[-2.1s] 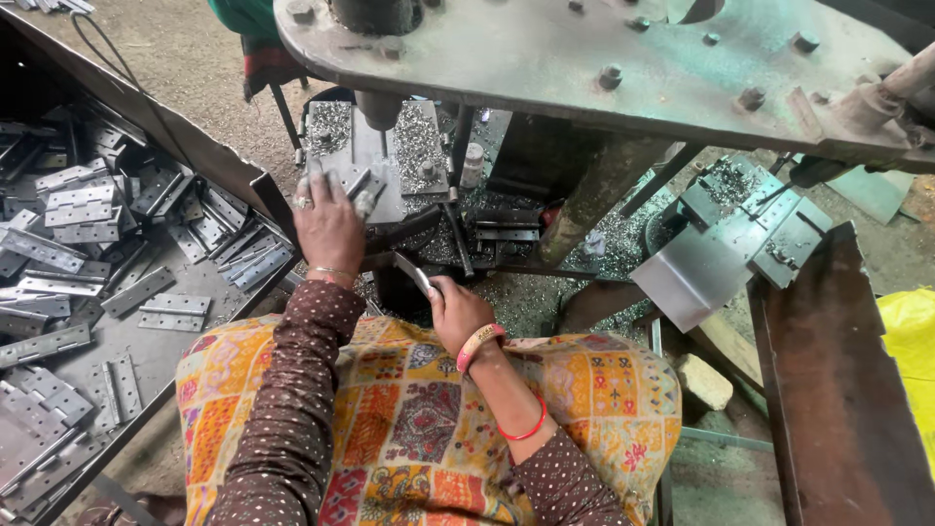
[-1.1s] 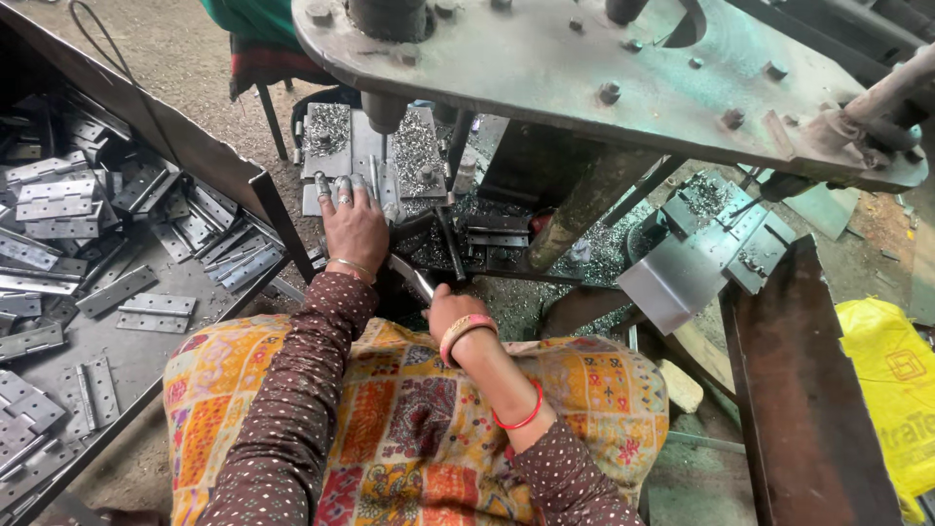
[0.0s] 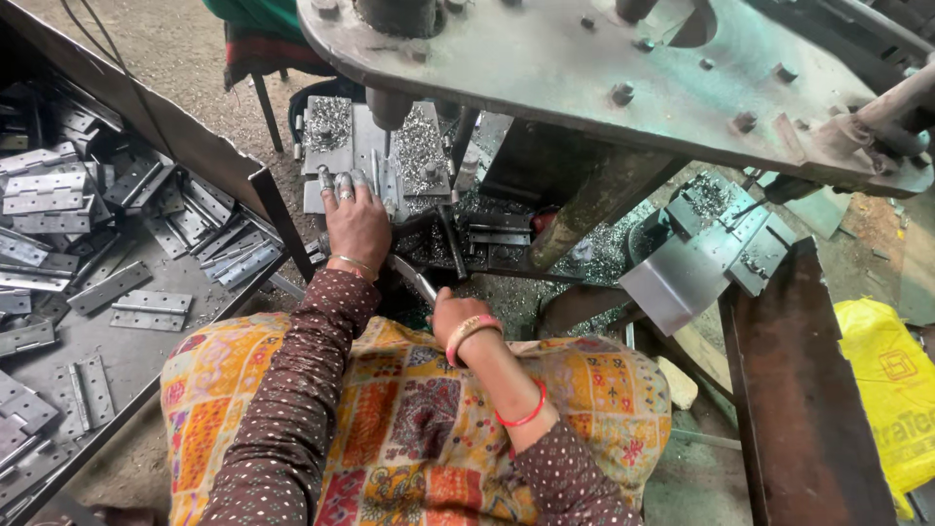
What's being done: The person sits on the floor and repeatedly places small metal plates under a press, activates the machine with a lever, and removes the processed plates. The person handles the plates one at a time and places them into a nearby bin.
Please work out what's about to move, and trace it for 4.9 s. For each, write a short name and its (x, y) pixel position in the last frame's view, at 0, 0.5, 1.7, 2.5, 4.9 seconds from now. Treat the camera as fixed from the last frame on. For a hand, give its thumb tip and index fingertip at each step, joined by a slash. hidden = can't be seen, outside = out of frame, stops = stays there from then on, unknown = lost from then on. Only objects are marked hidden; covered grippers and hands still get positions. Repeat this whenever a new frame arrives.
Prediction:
steel hinge with holes: (374, 169) (376, 155) (377, 135) (359, 127) (359, 127)
left hand: (374, 208)/(367, 196) (376, 190)/(371, 180) (382, 179)/(369, 186) (304, 272)/(296, 257) (151, 323)/(150, 316)
right hand: (440, 318)/(455, 313) (440, 312)/(451, 306) (439, 325)/(449, 319) (427, 311)/(437, 287) (395, 298)/(403, 277)

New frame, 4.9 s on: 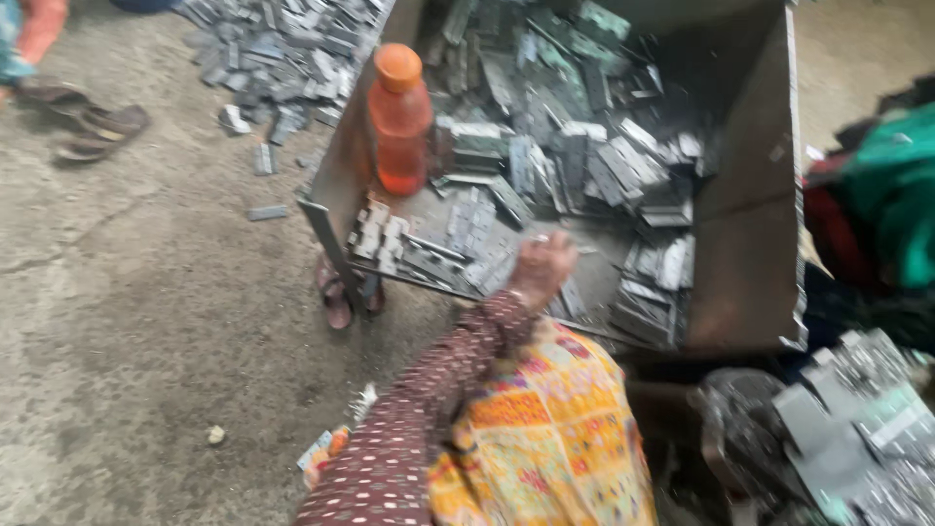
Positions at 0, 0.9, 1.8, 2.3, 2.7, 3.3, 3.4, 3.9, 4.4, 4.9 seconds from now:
steel hinge with holes: hidden (539, 249) (847, 413) (860, 422) (860, 432) (864, 397) (864, 399) (868, 397) (888, 392) (903, 386)
left hand: (559, 261)/(564, 257) (527, 253)/(536, 245) (798, 401)/(837, 376) (803, 427)/(824, 407) (798, 438)/(808, 419) (811, 407)/(810, 394) (814, 408)/(813, 394) (806, 409)/(808, 397) (815, 401)/(812, 386) (817, 395)/(816, 385)
right hand: (694, 488)/(720, 484) (716, 523)/(738, 525) (706, 522)/outside (702, 519)/(744, 524) (705, 519)/(743, 524) (706, 518)/(732, 525) (694, 524)/outside outside outside outside

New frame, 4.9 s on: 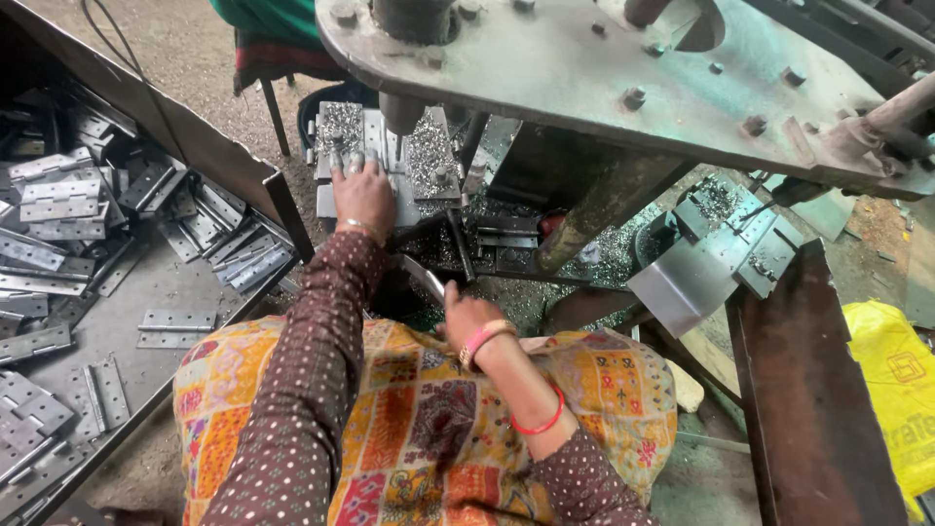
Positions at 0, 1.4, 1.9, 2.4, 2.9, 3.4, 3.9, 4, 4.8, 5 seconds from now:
bent metal lever handle: (427, 279) (426, 277) (427, 282) (424, 295) (425, 295) (423, 305) (425, 293) (424, 283) (426, 278) (407, 270)
steel hinge with holes: (384, 139) (368, 189) (382, 183) (380, 174) (381, 164) (381, 163) (381, 142) (381, 141) (383, 132) (383, 132)
left hand: (382, 190)/(378, 185) (376, 206)/(371, 177) (388, 217)/(383, 193) (381, 208)/(375, 200) (379, 209)/(375, 188) (380, 213)/(377, 208) (390, 187)/(377, 193) (387, 190)/(377, 195) (282, 289)/(264, 269) (205, 320)/(172, 301)
right hand: (450, 331)/(460, 292) (448, 301)/(445, 287) (441, 309)/(445, 286) (447, 343)/(457, 315) (449, 335)/(458, 320) (442, 352)/(457, 319) (446, 329)/(458, 315) (442, 324)/(457, 306) (442, 291)/(446, 274) (433, 286)/(433, 269)

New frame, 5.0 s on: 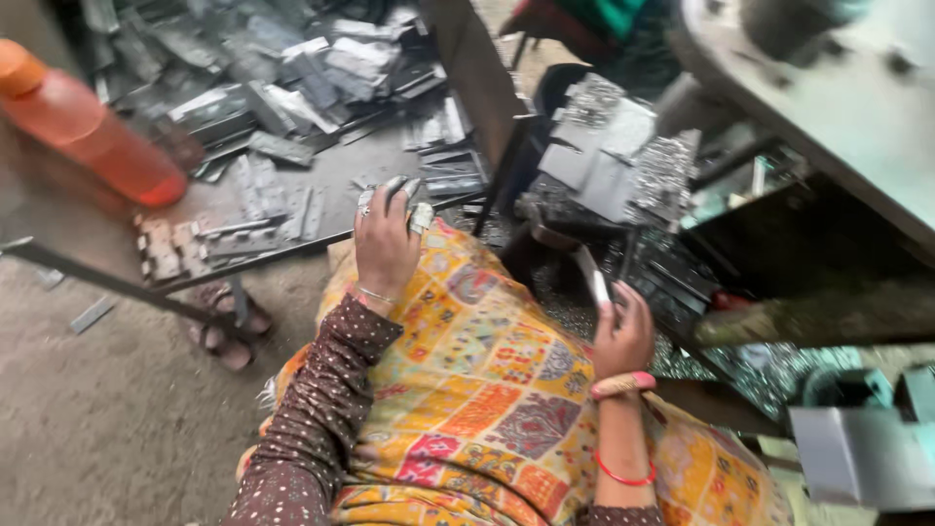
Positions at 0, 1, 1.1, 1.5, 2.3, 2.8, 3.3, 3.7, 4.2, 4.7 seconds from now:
bent metal lever handle: (590, 273) (582, 270) (582, 271) (587, 273) (615, 283) (619, 280) (618, 273) (618, 273) hidden hidden
steel hinge with holes: (280, 149) (286, 152) (287, 152) (295, 156) (612, 178) (625, 231) (657, 301) (644, 298) (620, 296) (626, 256)
left hand: (418, 217)/(406, 189) (268, 140)/(276, 130) (267, 144)/(273, 138) (282, 149)/(284, 152) (570, 172)/(592, 159) (592, 225)/(604, 210) (592, 304)/(612, 278) (591, 305)/(599, 280) (595, 290)/(605, 270) (592, 249)/(597, 230)
right hand: (608, 302)/(617, 288) (610, 294)/(607, 287) (609, 292)/(607, 286) (609, 294)/(605, 289) (622, 301)/(622, 299) (629, 304)/(631, 293) (650, 303)/(636, 284) (639, 301)/(628, 283) (627, 299)/(613, 303) (634, 300)/(623, 284)

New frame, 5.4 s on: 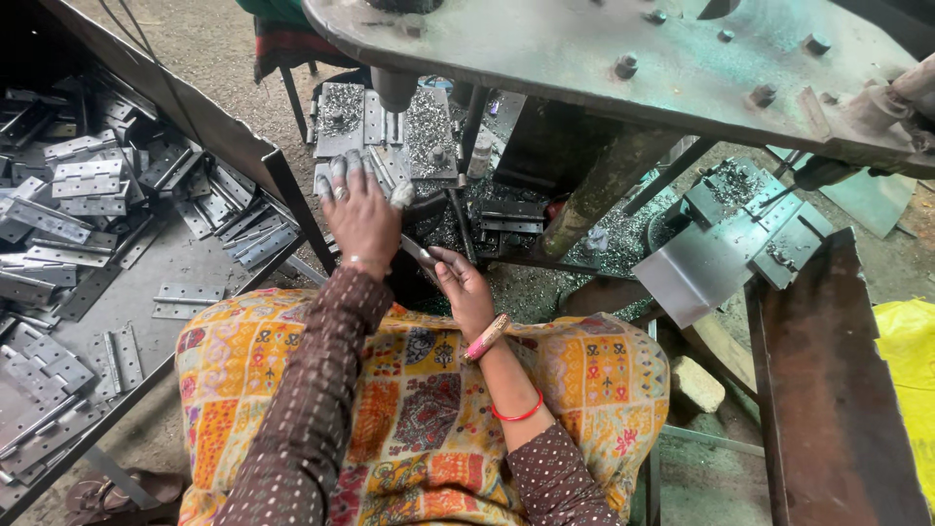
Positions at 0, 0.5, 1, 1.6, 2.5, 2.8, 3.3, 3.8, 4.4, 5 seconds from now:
bent metal lever handle: (418, 253) (414, 251) (423, 283) (421, 280) (419, 291) (423, 268) (416, 261) (428, 264) (419, 281) (413, 278)
steel hinge with holes: (380, 174) (383, 168) (377, 151) (380, 136) (376, 120) (378, 141) (378, 189) (361, 170) (369, 157) (368, 145)
left hand: (393, 202)/(363, 165) (399, 195)/(379, 168) (379, 180)/(374, 161) (378, 183)/(374, 167) (374, 165)/(374, 161) (375, 181)/(377, 157) (371, 192)/(363, 186) (376, 196)/(350, 172) (372, 185)/(370, 166) (389, 185)/(374, 176)
right hand: (438, 264)/(428, 251) (430, 270)/(429, 252) (440, 324)/(458, 323) (437, 324)/(454, 316) (435, 335)/(448, 310) (429, 289)/(446, 255) (430, 277)/(446, 246) (431, 278)/(443, 255) (433, 334)/(448, 290) (428, 326)/(447, 298)

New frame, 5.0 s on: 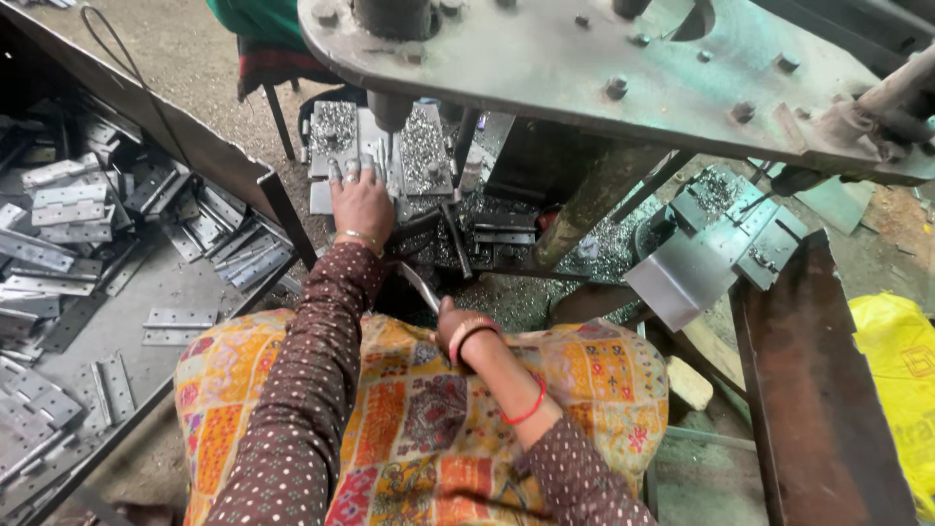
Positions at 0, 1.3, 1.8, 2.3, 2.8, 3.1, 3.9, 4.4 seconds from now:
bent metal lever handle: (419, 285) (424, 264) (424, 261) (427, 271) (410, 261) stops
steel hinge with holes: (374, 158) (383, 142) (385, 134) (384, 133) (358, 129) stops
steel hinge with holes: hidden hidden hidden hidden hidden (19, 383) (53, 371) (57, 353)
left hand: (394, 196)/(378, 188) (388, 187)/(381, 186) (385, 183)/(384, 188) (393, 177)/(387, 177) (283, 262)/(261, 235) (100, 378)/(85, 360) (45, 396)/(27, 394) (68, 367)/(24, 368)
right hand: (436, 331)/(453, 303) (433, 313)/(455, 276) (432, 304)/(457, 281) (439, 303)/(457, 296) (438, 276)/(432, 268) (438, 268)/(428, 264) stops

